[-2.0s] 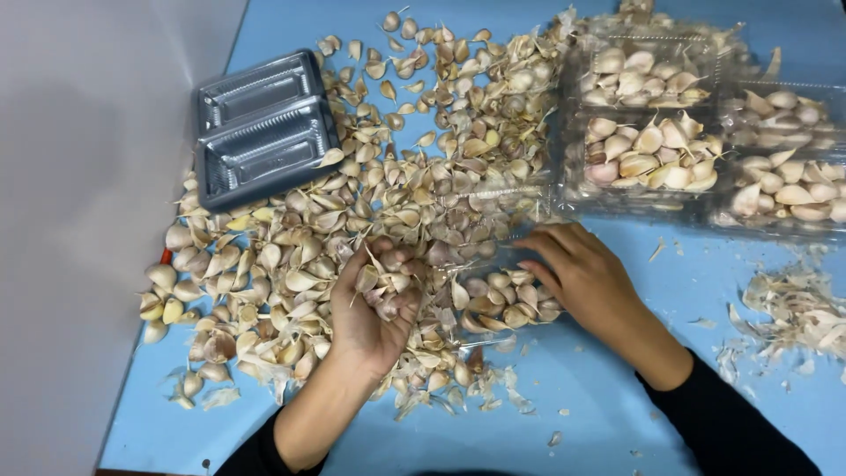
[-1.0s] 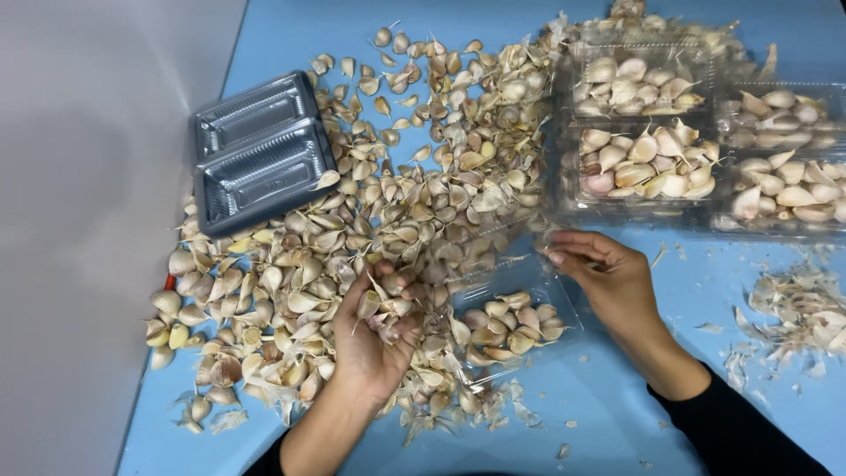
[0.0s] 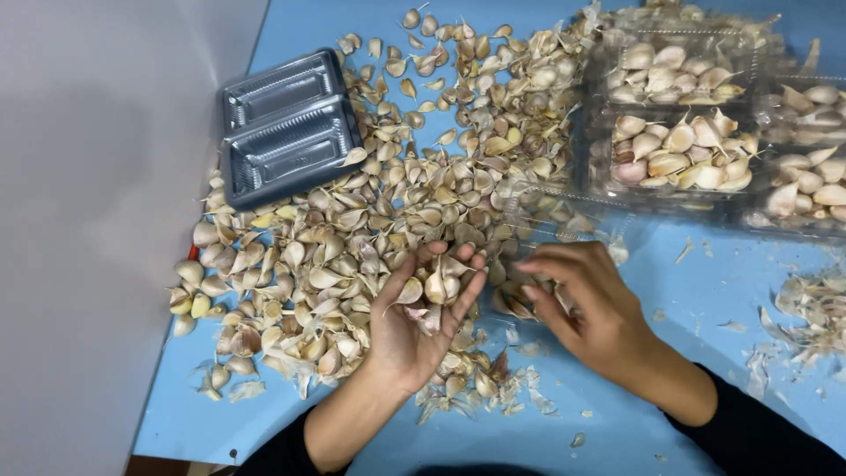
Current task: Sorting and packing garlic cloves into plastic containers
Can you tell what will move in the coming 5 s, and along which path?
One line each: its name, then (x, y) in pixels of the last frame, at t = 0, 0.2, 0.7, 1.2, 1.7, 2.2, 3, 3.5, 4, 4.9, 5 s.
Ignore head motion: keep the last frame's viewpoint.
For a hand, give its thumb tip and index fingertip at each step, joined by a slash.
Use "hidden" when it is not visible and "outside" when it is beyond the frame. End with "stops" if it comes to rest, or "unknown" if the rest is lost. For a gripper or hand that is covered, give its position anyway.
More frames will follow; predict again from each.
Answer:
yellowish garlic clove: (438, 286) (448, 293) (467, 295) (593, 263) (594, 277) (590, 276) hidden hidden hidden hidden hidden
plump pale garlic clove: hidden hidden (455, 275) (452, 261) (446, 259) (450, 261) (452, 264) (462, 267) (485, 257) (581, 274) (579, 272)
tan wedge-shaped garlic clove: hidden hidden hidden (453, 286) (448, 286) (452, 286) (451, 291) (458, 294) (459, 304) (458, 296) (460, 296)
left hand: (410, 253)/(443, 252) (426, 261)/(461, 252) (428, 261)/(461, 247) (416, 249)/(451, 237) (408, 250)/(443, 240) (412, 251)/(447, 240) (411, 254)/(450, 243) (423, 257)/(465, 236) (425, 262)/(473, 242) (424, 251)/(475, 232) (424, 251)/(476, 233)
right hand: (525, 295)/(525, 265) (462, 312)/(448, 251) (481, 287)/(473, 275) (607, 258)/(604, 247) (597, 286)/(598, 257) (588, 282)/(590, 265) (597, 275)/(587, 257) (479, 305)/(463, 256) (488, 279)/(477, 239) (593, 292)/(582, 266) (593, 291)/(581, 261)

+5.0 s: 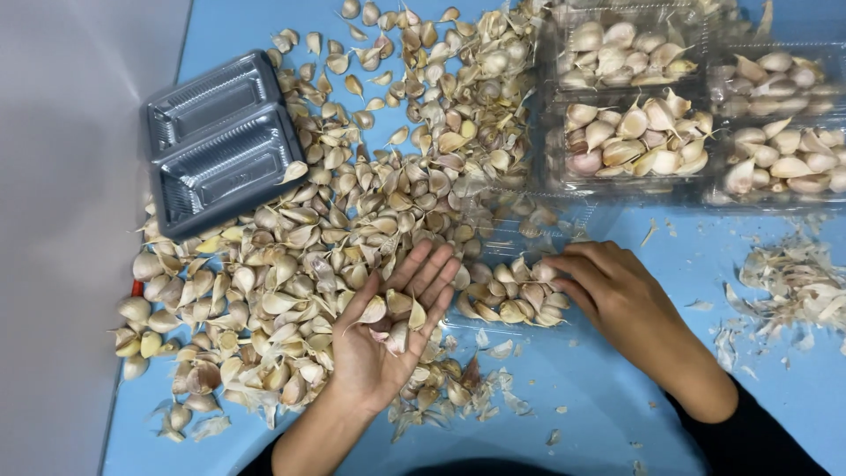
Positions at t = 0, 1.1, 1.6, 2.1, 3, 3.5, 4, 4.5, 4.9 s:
plump pale garlic clove: (543, 271) (513, 272) (513, 273) hidden hidden hidden hidden hidden hidden
tan wedge-shaped garlic clove: (418, 315) (416, 318) (415, 319) (416, 324) (434, 320) (514, 275) hidden hidden hidden
right hand: (558, 289)/(545, 259) (547, 292)/(510, 269) (540, 291)/(516, 266) (419, 358)/(390, 299) (454, 314)/(450, 304) (506, 291)/(509, 274) (504, 291)/(480, 271) (480, 307)/(474, 292) (483, 302)/(478, 279)

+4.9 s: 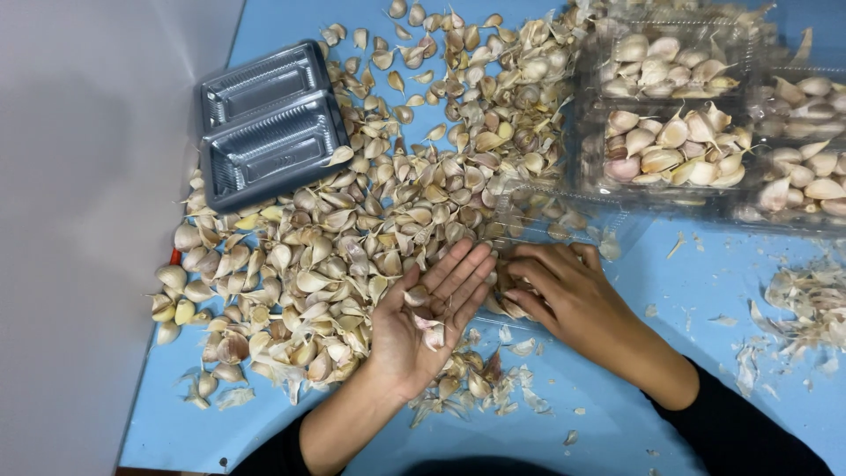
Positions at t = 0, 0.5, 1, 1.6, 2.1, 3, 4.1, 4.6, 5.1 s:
clear clamshell container with garlic: (542, 254) (542, 254) (542, 254) (542, 254) (544, 262) (548, 275) (554, 277) (555, 279) (601, 290)
handful of garlic cloves: (426, 317) (429, 320) (433, 314) (452, 320) hidden hidden hidden hidden hidden
left hand: (416, 262)/(470, 244) (421, 268)/(467, 249) (420, 267)/(478, 253) (428, 269)/(492, 259) (492, 306)/(498, 255) (520, 299)/(515, 284) (471, 272)/(508, 218) (447, 291)/(480, 242) (503, 292)/(525, 252)
right hand: (512, 297)/(509, 274) (452, 373)/(431, 288) (448, 341)/(424, 301) (461, 339)/(445, 324) (527, 306)/(521, 297) (557, 302)/(549, 293) (647, 269)/(621, 245) (632, 286)/(609, 271) (655, 283)/(649, 272)

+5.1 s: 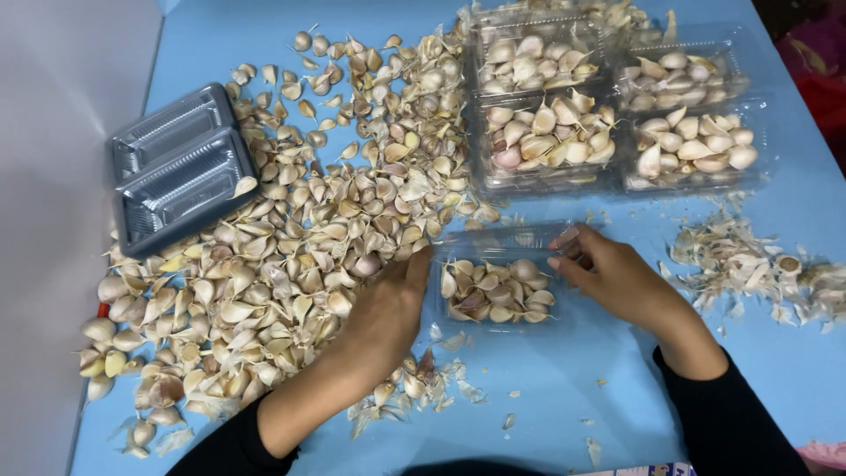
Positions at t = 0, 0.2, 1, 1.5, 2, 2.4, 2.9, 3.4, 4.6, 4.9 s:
clear clamshell container with garlic: (498, 275) (528, 282) (540, 328) (540, 349) (567, 333) (640, 292) (717, 122) (681, 85) (676, 56) (676, 56)
left hand: (413, 292)/(429, 251) (466, 298)/(465, 237) (488, 260)/(502, 241) (477, 315)/(468, 300) (509, 320)/(501, 261) (590, 277)/(602, 251) (659, 106)/(689, 94) (677, 144)/(677, 97) (597, 196)/(599, 143) (437, 262)/(458, 219)
right hand: (555, 261)/(554, 252) (594, 268)/(580, 238) (588, 231)/(563, 228) (573, 281)/(570, 288) (615, 281)/(614, 283) (723, 251)/(711, 248) (827, 90)/(819, 84) (787, 94)/(793, 70) (634, 176)/(631, 155) (466, 315)/(461, 294)

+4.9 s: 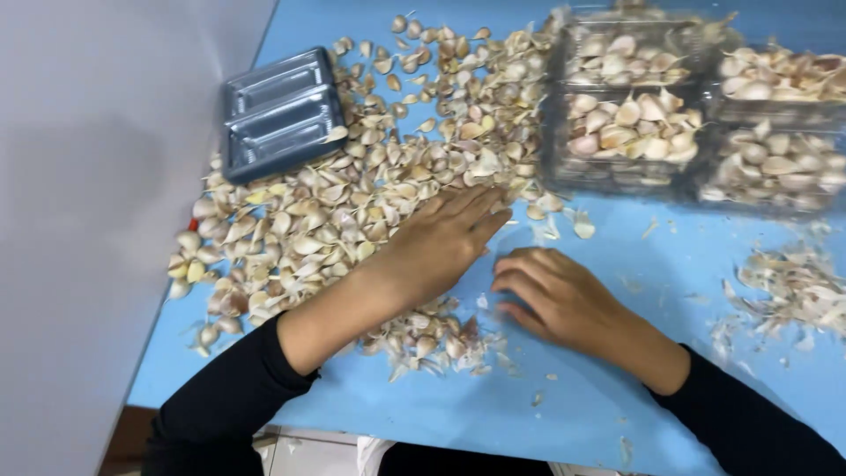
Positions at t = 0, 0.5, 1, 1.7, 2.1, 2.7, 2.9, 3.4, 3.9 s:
stack of empty plastic containers: (282, 114) (282, 114) (245, 136) (327, 153) (369, 107) (406, 96) (379, 150) (400, 43) (294, 122)
pile of loose garlic cloves: (357, 212) (326, 250) (311, 248) (311, 248) (311, 248) (311, 224) (305, 225) (290, 225) (284, 231)
left hand: (475, 253)/(502, 214) (328, 254)/(345, 218) (254, 230)/(240, 190) (283, 228)/(276, 212) (318, 227)/(326, 203) (347, 250)/(342, 220) (350, 253)/(345, 222) (340, 255)/(334, 225) (334, 252)/(324, 219)
right hand: (495, 306)/(494, 287) (371, 320)/(346, 310) (301, 199)/(266, 158) (362, 176)/(384, 138) (413, 144)/(427, 100) (450, 121)/(397, 87) (436, 178)/(366, 141) (440, 97)/(412, 14) (355, 112)/(280, 92)

